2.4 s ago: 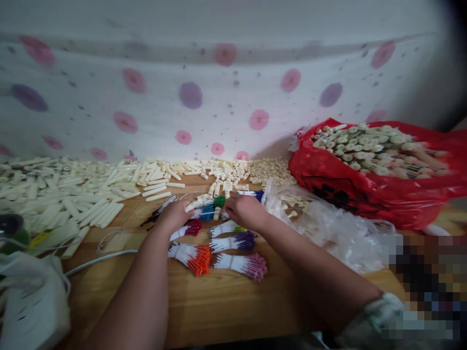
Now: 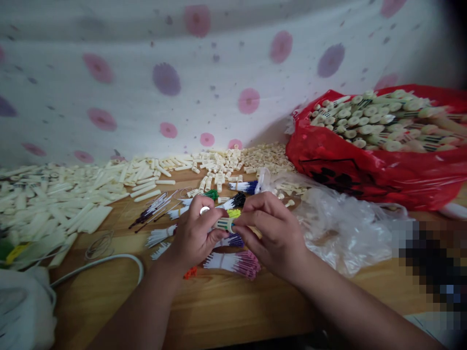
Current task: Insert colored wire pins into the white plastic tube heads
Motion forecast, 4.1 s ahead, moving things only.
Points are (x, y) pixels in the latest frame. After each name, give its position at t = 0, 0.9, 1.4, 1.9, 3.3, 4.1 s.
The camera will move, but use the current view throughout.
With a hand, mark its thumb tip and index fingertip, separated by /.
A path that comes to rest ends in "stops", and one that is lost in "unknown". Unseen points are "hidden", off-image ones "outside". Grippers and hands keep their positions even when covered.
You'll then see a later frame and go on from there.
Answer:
white slotted plastic tube: (223, 224) (224, 214) (162, 197) (160, 221) (213, 207) (216, 224)
dark-red-tipped wire pin: hidden hidden hidden hidden (230, 201) (242, 227)
left hand: (226, 234)/(226, 215) (224, 216)/(220, 208) (181, 194)/(176, 200) (164, 228)/(164, 223) (228, 211)/(225, 214) (229, 212)/(228, 218)
right hand: (240, 223)/(236, 228) (236, 213)/(233, 218) (240, 207)/(234, 207) (170, 240)/(177, 230) (240, 211)/(234, 206) (262, 242)/(252, 241)

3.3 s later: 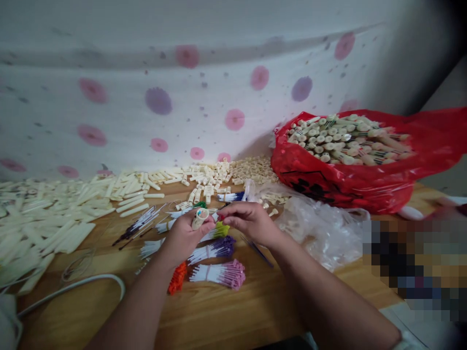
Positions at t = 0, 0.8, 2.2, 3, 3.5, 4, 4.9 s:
white slotted plastic tube: (199, 219) (201, 235) (207, 225) (138, 249) (154, 269) (151, 270) (210, 230)
dark-red-tipped wire pin: (214, 212) (216, 233) hidden hidden hidden hidden hidden
left hand: (214, 222)/(211, 225) (214, 223)/(213, 229) (199, 223)/(208, 214) (150, 251)/(149, 250) (160, 274)/(165, 261) (160, 272)/(161, 266) (205, 232)/(211, 231)
right hand: (224, 221)/(218, 217) (234, 246)/(222, 244) (219, 225)/(215, 228) (187, 268)/(184, 272) (170, 269)/(177, 264) (167, 269)/(172, 266) (227, 233)/(224, 236)

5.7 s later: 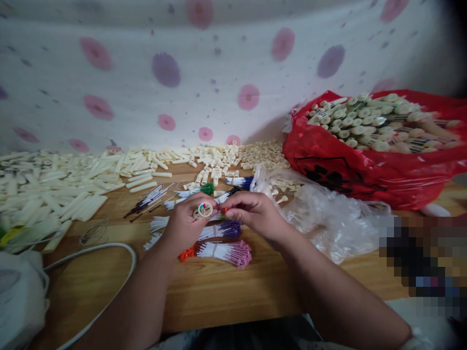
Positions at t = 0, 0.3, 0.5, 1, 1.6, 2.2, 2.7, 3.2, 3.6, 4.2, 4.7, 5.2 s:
white slotted plastic tube: (203, 210) (194, 215) (202, 211) (209, 215) (217, 212) (219, 206) (207, 204) (195, 197) (173, 191) (126, 192) (178, 199) (223, 245)
orange-tipped wire pin: (221, 210) (246, 197) (262, 220) (223, 213) hidden hidden hidden hidden hidden hidden hidden hidden
left hand: (214, 209)/(217, 210) (213, 207)/(212, 206) (214, 206)/(215, 208) (216, 211)/(221, 209) (219, 217)/(223, 204) (217, 208)/(219, 200) (213, 202)/(210, 199) (205, 197)/(199, 203) (188, 191)/(183, 196) (146, 182)/(148, 191) (189, 194)/(184, 202) (227, 254)/(220, 254)
right hand: (224, 214)/(221, 212) (260, 201)/(259, 199) (267, 225)/(268, 220) (237, 222)/(230, 220) (230, 211)/(228, 213) (231, 204)/(227, 208) (240, 208)/(231, 209) (235, 246)/(234, 249) (229, 236)/(229, 238) (183, 237)/(184, 233) (222, 242)/(221, 246) (242, 247)/(241, 243)

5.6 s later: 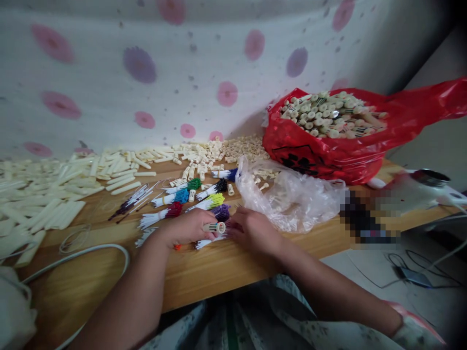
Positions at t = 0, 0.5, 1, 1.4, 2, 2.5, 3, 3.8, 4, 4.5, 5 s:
white slotted plastic tube: (215, 228) (195, 205) (194, 201) (191, 202) (190, 208) (193, 209) (195, 208) (203, 199) (205, 197) (205, 196) (195, 196)
pink-tipped wire pin: hidden (224, 216) (213, 195) (213, 192) (230, 197) (202, 198) (208, 198) hidden hidden hidden hidden
left hand: (217, 237)/(213, 239) (214, 214)/(211, 217) (211, 204)/(209, 210) (210, 202)/(212, 207) (206, 199)/(207, 203) (208, 201)/(208, 202) (206, 203)/(205, 199) (201, 197)/(202, 193) (202, 197)/(203, 191) (200, 195)/(202, 189) (207, 194)/(203, 200)
right hand: (232, 230)/(232, 230) (242, 204)/(243, 209) (219, 195)/(215, 188) (215, 192)/(216, 194) (237, 207)/(229, 212) (213, 209)/(205, 206) (213, 204)/(206, 205) (215, 196)/(209, 198) (216, 193)/(210, 196) (216, 191)/(215, 196) (243, 177)/(239, 176)

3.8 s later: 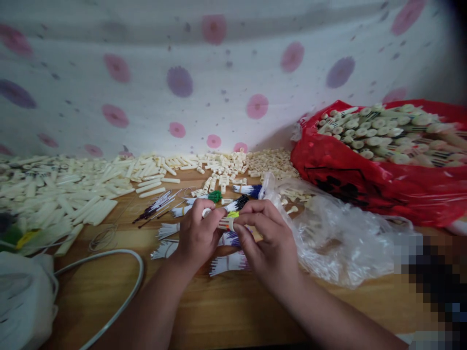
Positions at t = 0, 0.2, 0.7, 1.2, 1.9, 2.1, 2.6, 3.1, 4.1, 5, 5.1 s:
white slotted plastic tube: (226, 224) (228, 220) (228, 219) (217, 215) (223, 231) (225, 231) (226, 231) (229, 231) (230, 229) (217, 221) (219, 223)
dark blue tweezers: (277, 251) (277, 251) (277, 251) (277, 251) (278, 241) (279, 239) (252, 242) (249, 239) (250, 236) hidden hidden
left hand: (224, 219)/(225, 213) (224, 218)/(226, 210) (222, 215)/(225, 208) (229, 215)/(225, 221) (244, 236)/(240, 239) (243, 234)/(239, 238) (242, 235)/(240, 234) (239, 233)/(240, 231) (241, 233)/(243, 230) (232, 225)/(232, 226) (233, 229)/(231, 231)
right hand: (242, 225)/(234, 226) (242, 220)/(236, 223) (242, 217)/(240, 222) (277, 206)/(271, 204) (285, 246)/(276, 243) (295, 254)/(284, 245) (272, 256)/(259, 250) (266, 253)/(261, 257) (264, 249)/(260, 255) (267, 240)/(265, 241) (257, 236)/(254, 237)

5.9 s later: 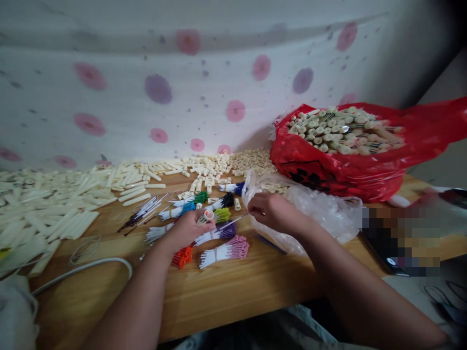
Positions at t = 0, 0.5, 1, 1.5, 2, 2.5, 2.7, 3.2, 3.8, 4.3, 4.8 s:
white slotted plastic tube: (206, 218) (204, 215) (204, 216) (202, 219) (204, 225) (212, 220) (213, 219) (212, 217) (214, 215) (193, 211) (197, 213)
purple-tipped wire pin: (233, 222) (225, 212) (221, 219) (225, 224) (215, 223) hidden hidden hidden hidden hidden hidden
left hand: (217, 225)/(214, 227) (220, 220)/(216, 226) (221, 220)/(218, 225) (215, 218)/(215, 222) (215, 221)/(217, 221) (217, 223)/(219, 210) (217, 221)/(218, 211) (211, 214)/(214, 207) (207, 215)/(213, 206) (208, 207)/(206, 213) (208, 217)/(208, 219)
right hand: (253, 212)/(250, 217) (229, 215)/(225, 209) (226, 214)/(227, 217) (243, 235)/(234, 233) (221, 231)/(214, 229) (226, 218)/(221, 221) (226, 218)/(221, 222) (224, 217)/(221, 220) (224, 218)/(220, 222) (245, 210)/(240, 212) (219, 213)/(220, 216)

